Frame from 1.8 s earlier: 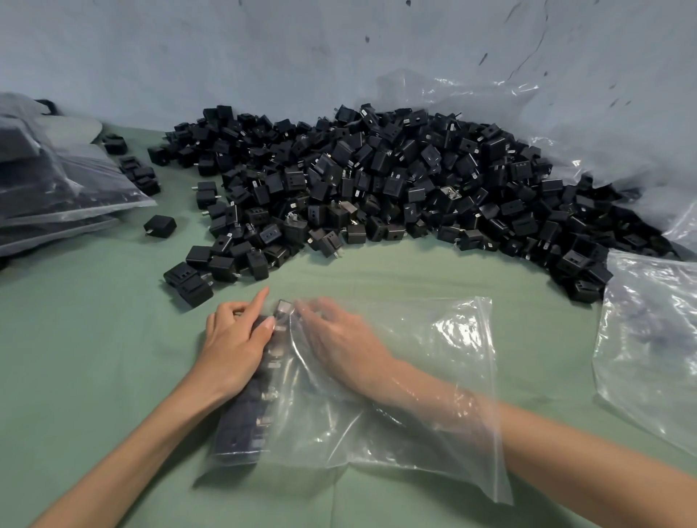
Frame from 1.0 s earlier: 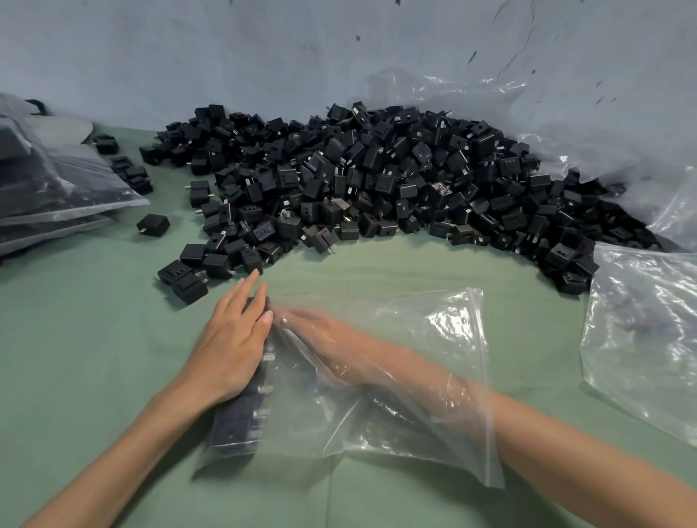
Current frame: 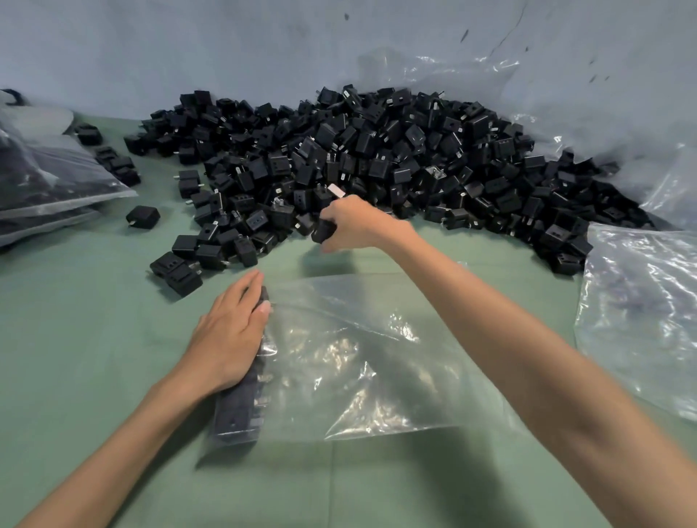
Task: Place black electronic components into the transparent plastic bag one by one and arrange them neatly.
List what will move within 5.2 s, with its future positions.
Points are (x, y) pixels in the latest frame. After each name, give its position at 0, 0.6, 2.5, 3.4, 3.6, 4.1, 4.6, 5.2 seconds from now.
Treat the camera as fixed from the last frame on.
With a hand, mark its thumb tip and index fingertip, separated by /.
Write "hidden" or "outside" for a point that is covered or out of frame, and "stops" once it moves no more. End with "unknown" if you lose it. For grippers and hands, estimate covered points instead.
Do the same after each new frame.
clear zip bag with chargers: (359, 359) (365, 358) (368, 363) (373, 367) (373, 370) (381, 374) stops
black USB charger: (325, 230) (458, 349) (292, 405) (287, 409) (283, 408) (276, 412) (276, 412) (267, 421)
left hand: (264, 298)/(259, 266) (271, 294)/(262, 266) (279, 291)/(276, 263) (281, 293)/(282, 264) (281, 293)/(282, 264) (298, 326)/(285, 283) (300, 324)/(281, 280) (304, 327)/(273, 280)
right hand: (320, 245)/(332, 234) (454, 365)/(440, 343) (308, 398)/(307, 395) (299, 397)/(274, 380) (306, 397)/(291, 393) (293, 362)/(289, 362) (307, 399)/(302, 399) (339, 381)/(306, 385)

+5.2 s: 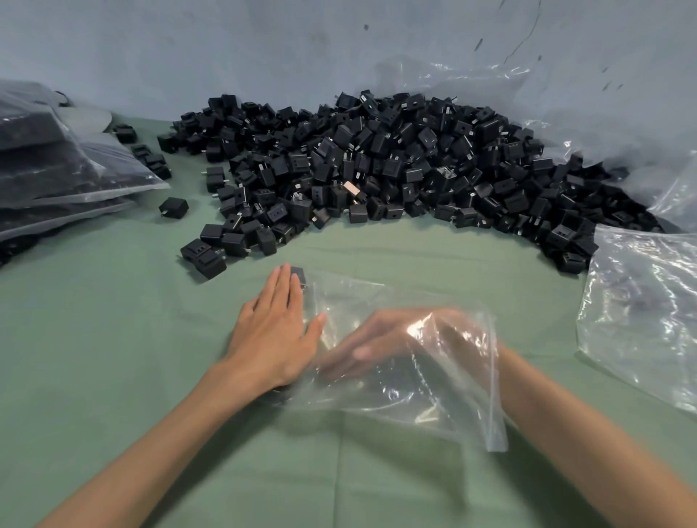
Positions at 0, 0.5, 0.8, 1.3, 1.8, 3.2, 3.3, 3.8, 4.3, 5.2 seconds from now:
clear zip bag with chargers: (387, 354) (376, 340) (382, 341) (377, 341) (380, 336) (382, 341) (380, 340) (382, 344) (371, 341) (383, 342)
black USB charger: hidden hidden (439, 175) (469, 224) (416, 339) hidden hidden hidden hidden hidden
black USB charger: hidden hidden hidden (461, 241) (461, 241) (461, 241) (461, 241) (493, 274) (454, 320) (409, 323)
left hand: (318, 308)/(291, 266) (314, 300)/(280, 263) (313, 300)/(279, 261) (313, 300)/(279, 262) (309, 294)/(284, 262) stops
right hand: (349, 354)/(319, 358) (482, 256)/(470, 259) (434, 188)/(438, 164) (470, 221)/(455, 216) (416, 352)/(388, 324) (460, 331)/(458, 343) (484, 268)/(474, 266) (483, 255)/(474, 259) (455, 328)/(435, 309) (398, 334)/(381, 302)

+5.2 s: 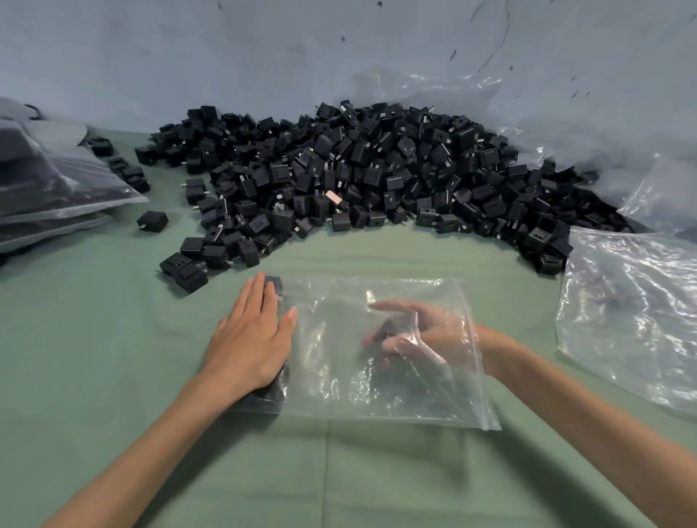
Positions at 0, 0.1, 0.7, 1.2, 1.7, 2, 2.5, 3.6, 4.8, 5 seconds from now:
black USB charger: (392, 331) (365, 341) (288, 351) (276, 353) hidden hidden hidden hidden (272, 366) (272, 366)
black USB charger: hidden hidden hidden hidden hidden hidden (444, 198) (475, 265) (291, 327) (281, 342)
left hand: (290, 305)/(266, 274) (290, 304)/(266, 274) (275, 288)/(268, 271) (267, 288)/(270, 274) (288, 307)/(265, 268) (287, 307)/(263, 267) (287, 307)/(262, 267) (288, 307)/(265, 270) (281, 294)/(267, 269) (273, 297)/(266, 267)
right hand: (382, 342)/(365, 311) (361, 354)/(339, 319) (299, 355)/(284, 336) (294, 353)/(288, 343) (390, 354)/(359, 360) (463, 224)/(446, 223) (430, 207)/(443, 202) (457, 267)/(466, 257) (297, 324)/(280, 311) (295, 330)/(283, 322)

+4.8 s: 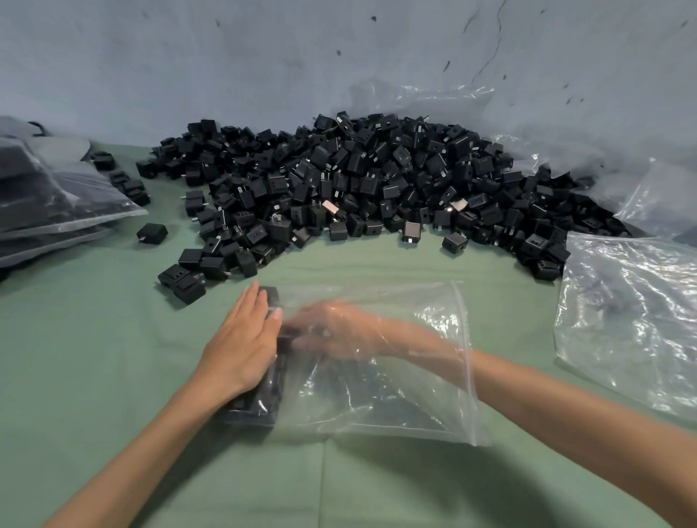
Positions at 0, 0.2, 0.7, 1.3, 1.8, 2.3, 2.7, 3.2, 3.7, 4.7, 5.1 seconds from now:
clear zip bag with chargers: (354, 361) (354, 366) (363, 371) (361, 365) (358, 369) (359, 365) (345, 363) (358, 369) (359, 373) (361, 375) (362, 369)
black USB charger: (288, 337) (277, 352) (284, 334) (284, 334) (284, 334) (283, 335) hidden hidden hidden hidden hidden
black USB charger: (454, 243) (454, 243) (454, 243) (450, 242) (494, 358) (367, 331) (338, 335) (314, 327) (293, 334) (292, 329) (289, 328)
left hand: (277, 304)/(264, 279) (270, 307)/(263, 278) (295, 321)/(267, 278) (294, 324)/(265, 278) (300, 326)/(268, 277) (297, 328)/(291, 327) (292, 323)/(293, 328) (285, 313)/(281, 279) (282, 310)/(276, 275) (289, 324)/(279, 279) (294, 327)/(281, 280)
right hand: (293, 334)/(276, 321) (291, 340)/(280, 332) (352, 372)/(320, 359) (439, 254)/(440, 251) (475, 346)/(469, 355) (374, 340)/(360, 326) (335, 343)/(331, 326) (320, 330)/(315, 323) (300, 330)/(293, 315) (296, 338)/(292, 336) (420, 353)/(399, 362)

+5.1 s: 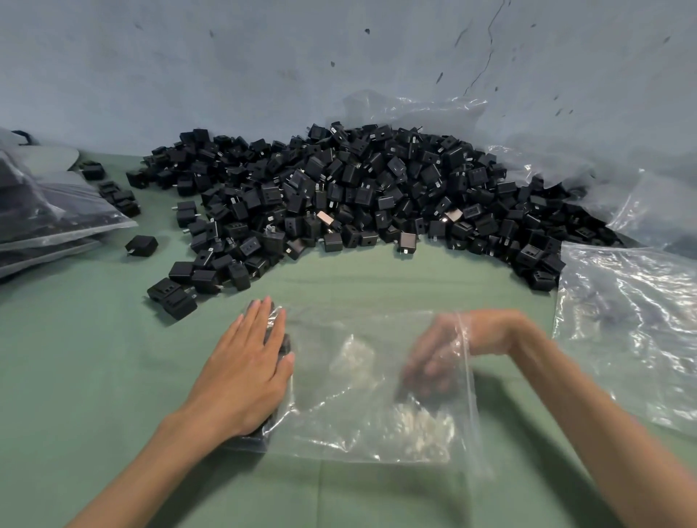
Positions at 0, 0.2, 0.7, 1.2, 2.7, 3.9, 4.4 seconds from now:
black USB charger: (407, 242) (407, 242) (442, 255) (366, 338) (297, 328) (295, 333) (288, 333)
left hand: (288, 343)/(276, 294) (291, 343)/(274, 295) (293, 343)/(276, 294) (293, 342)/(274, 293) (294, 344)/(274, 291) (299, 347)/(277, 292) (304, 351)/(284, 294)
right hand: (419, 369)/(397, 378) (441, 264)/(439, 266) (435, 260)/(428, 251) (374, 353)/(354, 326) (294, 331)/(286, 308) (322, 335)/(299, 315) (467, 318)/(453, 321)

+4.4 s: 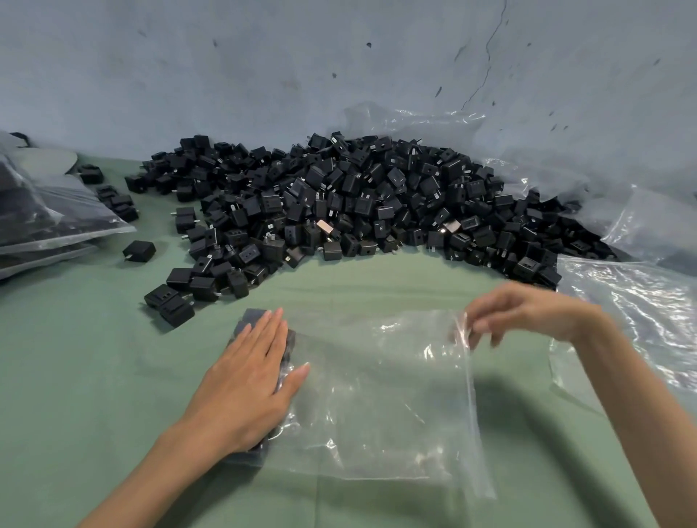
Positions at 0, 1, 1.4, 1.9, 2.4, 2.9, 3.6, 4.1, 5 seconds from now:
clear zip bag with chargers: (357, 397) (354, 398) (358, 398) (356, 400) (356, 399) (354, 399) (345, 398) (344, 399) (336, 400)
black USB charger: hidden (483, 359) (349, 359) (316, 337) (306, 331) (301, 328) (294, 323) (292, 326) hidden
left hand: (304, 361)/(284, 303) (304, 361)/(284, 304) (302, 364)/(285, 304) (302, 361)/(286, 303) (302, 361)/(285, 303) (304, 363)/(285, 303) (287, 332)/(273, 288) (298, 325)/(297, 301) (309, 336)/(290, 287)
right hand: (466, 329)/(453, 333) (476, 375)/(465, 367) (351, 370)/(335, 345) (303, 335)/(305, 314) (307, 335)/(299, 311) (317, 330)/(305, 307) (320, 355)/(302, 308) (326, 354)/(300, 321) (289, 397)/(280, 351)

